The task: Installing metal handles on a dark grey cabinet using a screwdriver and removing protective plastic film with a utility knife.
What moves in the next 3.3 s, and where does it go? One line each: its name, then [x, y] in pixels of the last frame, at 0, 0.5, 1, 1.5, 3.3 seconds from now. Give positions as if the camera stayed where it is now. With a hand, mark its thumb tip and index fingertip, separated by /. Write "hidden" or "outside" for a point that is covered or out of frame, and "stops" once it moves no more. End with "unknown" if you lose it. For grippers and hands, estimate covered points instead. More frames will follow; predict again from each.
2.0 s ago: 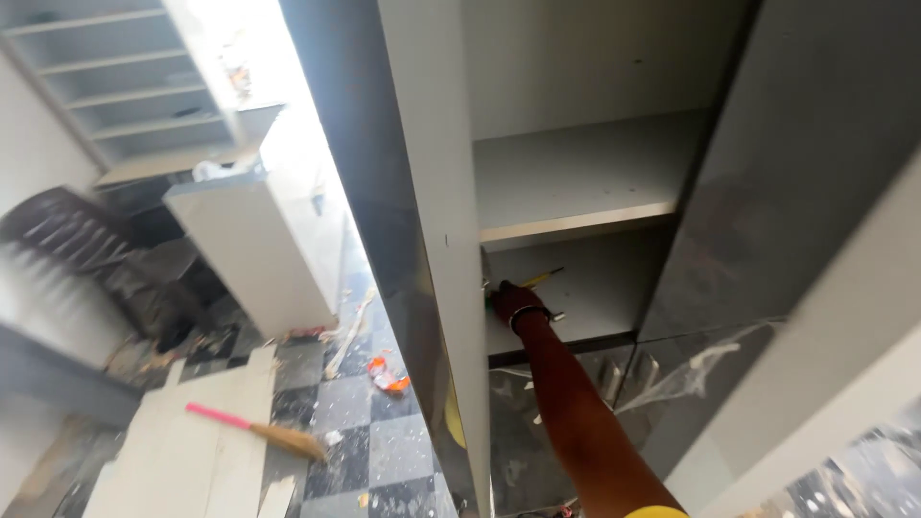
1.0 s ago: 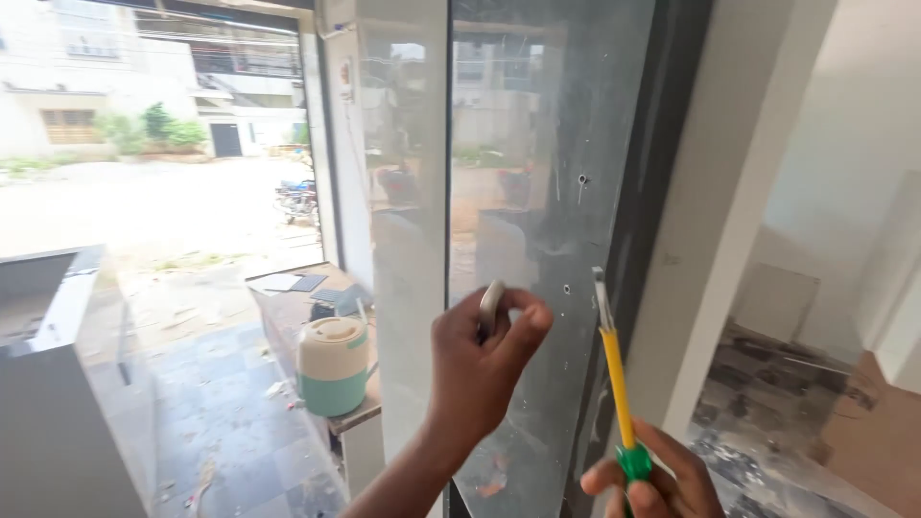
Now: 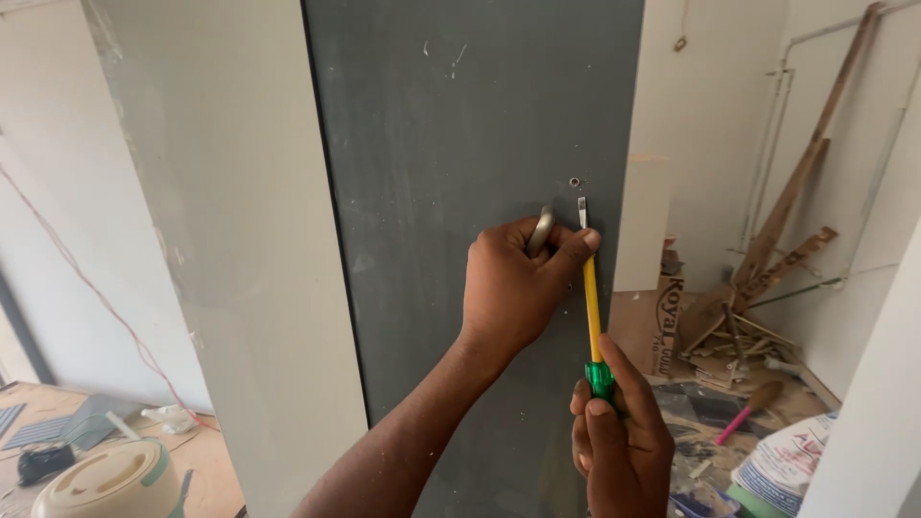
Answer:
green and yellow screwdriver: [596, 345] [593, 342] [594, 345] [602, 322] hidden
metal cabinet handle: [540, 233] [539, 233] [553, 240] [571, 212] outside
dark grey cabinet door: [468, 245] [468, 245] [468, 245] [468, 245] [561, 375]
left hand: [593, 234]/[572, 266] [582, 227]/[555, 267] [591, 235]/[564, 264] [604, 221]/[574, 249] outside
right hand: [595, 398]/[605, 341] [591, 391]/[602, 335] [592, 391]/[602, 339] [601, 368]/[608, 316] [721, 427]/[740, 437]

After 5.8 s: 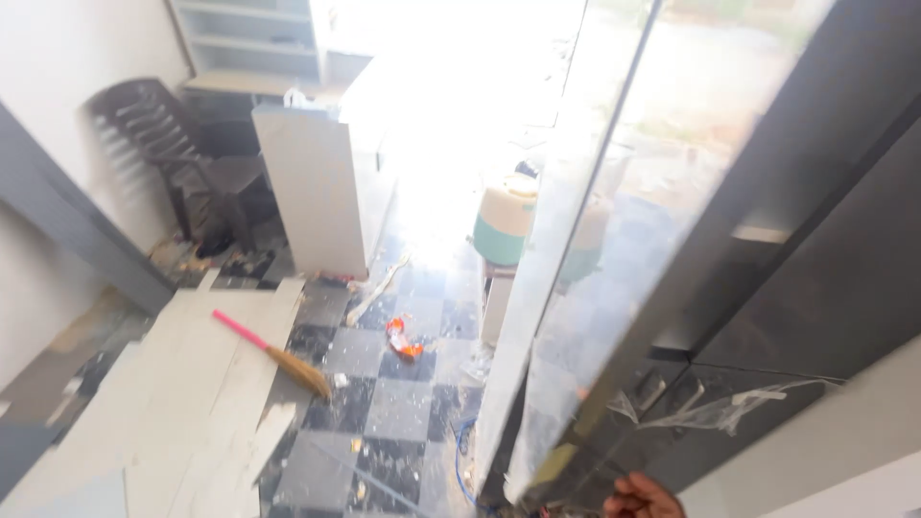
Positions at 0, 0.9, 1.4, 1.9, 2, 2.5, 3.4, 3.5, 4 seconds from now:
green and yellow screwdriver: hidden hidden [885, 281] outside outside outside outside outside outside
dark grey cabinet door: [655, 230] [838, 162] [732, 133] [779, 120] [794, 113] outside stops
right hand: [631, 479]/[616, 482] [854, 381]/[899, 383] [818, 352]/[834, 371] [803, 349]/[821, 342] [796, 351]/[822, 344] outside outside outside outside

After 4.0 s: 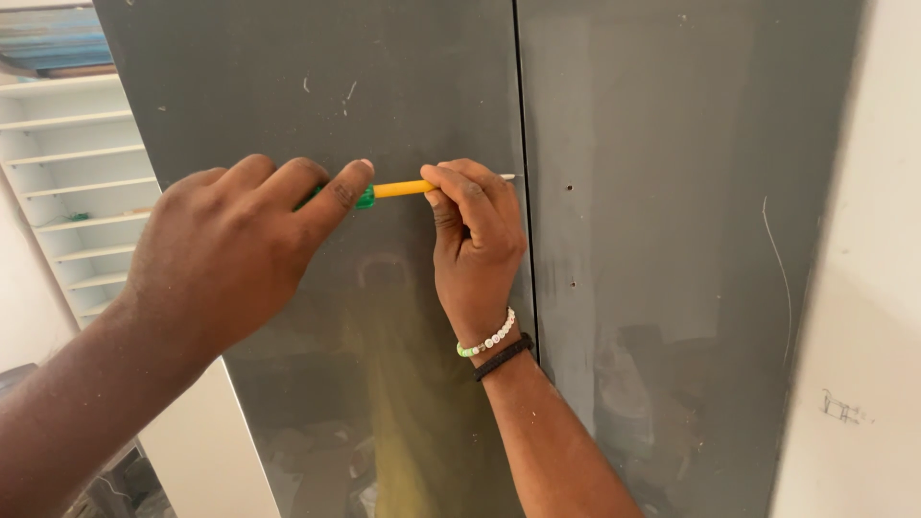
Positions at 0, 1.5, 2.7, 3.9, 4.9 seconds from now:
green and yellow screwdriver: [384, 190] [325, 254] [338, 373] [459, 415] [582, 438]
left hand: [314, 209]/[357, 166] [265, 297]/[288, 238] [293, 420]/[311, 352] [438, 468]/[435, 418] [511, 427]/[506, 404]
right hand: [429, 182]/[430, 166] [366, 231]/[358, 214] [380, 354]/[370, 340] [490, 410]/[513, 367] [557, 366]/[543, 346]

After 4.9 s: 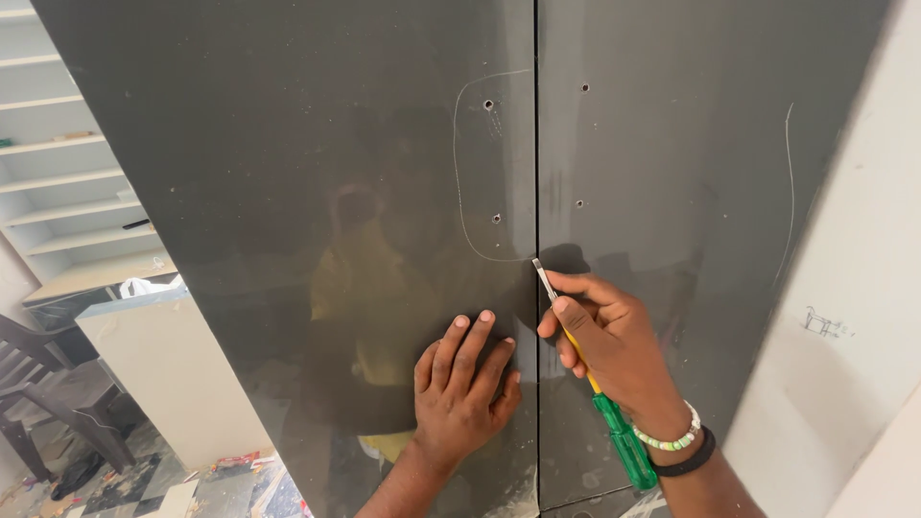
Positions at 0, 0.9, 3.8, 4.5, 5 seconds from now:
green and yellow screwdriver: [589, 374] [620, 363] hidden [612, 339] [616, 290]
left hand: [510, 366]/[505, 343] [516, 359]/[511, 338] [560, 251]/[547, 261] [559, 270]/[523, 254] [546, 262]/[505, 255]
right hand: [562, 301]/[544, 279] [595, 291]/[577, 267] unknown

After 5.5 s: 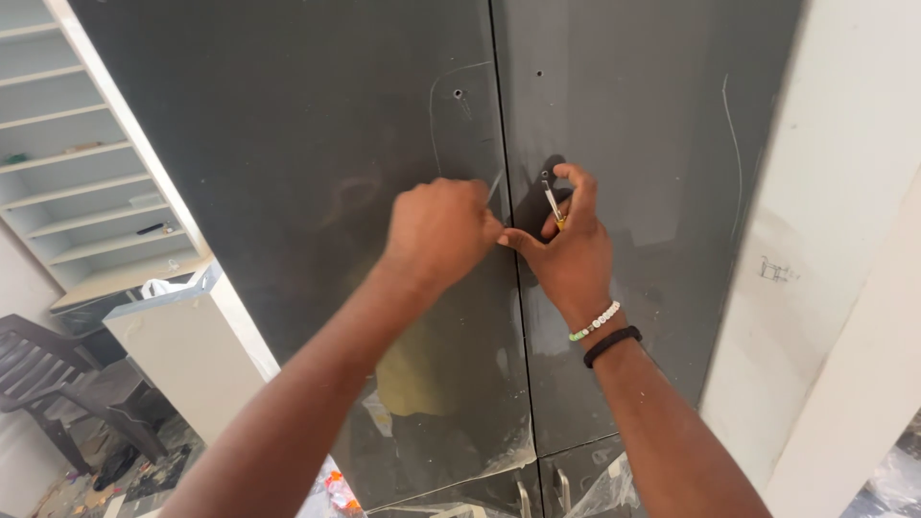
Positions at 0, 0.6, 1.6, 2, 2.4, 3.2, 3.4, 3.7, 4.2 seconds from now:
green and yellow screwdriver: [563, 227] [562, 231] [555, 208] [555, 201] [517, 45] [535, 41] [571, 87] [634, 284] [667, 244]
cut piece of clear plastic film: [468, 137] [474, 141] [439, 59] [442, 92] [464, 148] [431, 453] hidden hidden hidden
left hand: [486, 215]/[468, 216] [449, 118]/[429, 123] [403, 67]/[382, 53] [446, 186]/[413, 190] [492, 212]/[473, 225] [388, 422]/[428, 433] [423, 480]/[450, 465] [474, 514]/[471, 481] [545, 326]/[542, 267]
right hand: [493, 238]/[560, 173] [492, 243]/[560, 175] [486, 211]/[548, 155] [482, 204]/[547, 149] [437, 100]/[510, 46] [448, 65]/[520, 40] [513, 40]/[545, 71] [608, 216]/[588, 231] [577, 210]/[570, 191]

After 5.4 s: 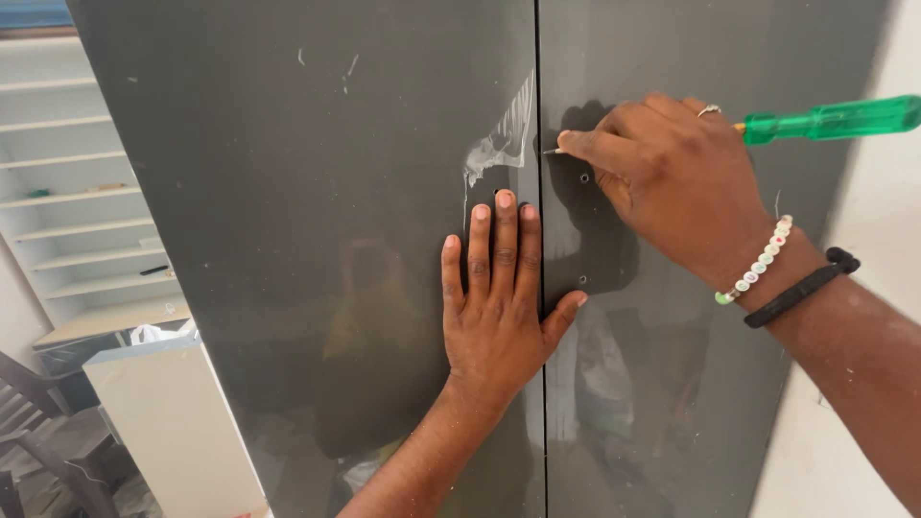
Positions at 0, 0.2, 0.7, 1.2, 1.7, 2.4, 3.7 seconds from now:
green and yellow screwdriver: [734, 129] [737, 121] [770, 117] [824, 188] [775, 296] [676, 396] [592, 456]
left hand: [583, 290]/[521, 212] [583, 289]/[528, 210] [584, 289]/[529, 209] [586, 287]/[533, 208] [570, 280]/[520, 201] [503, 289]/[492, 201] [547, 290]/[535, 244]
right hand: [592, 161]/[572, 146] [590, 160]/[570, 143] [629, 149]/[599, 135] [677, 179]/[651, 159] [661, 236]/[644, 211] [602, 307]/[593, 284] [561, 362]/[552, 347]

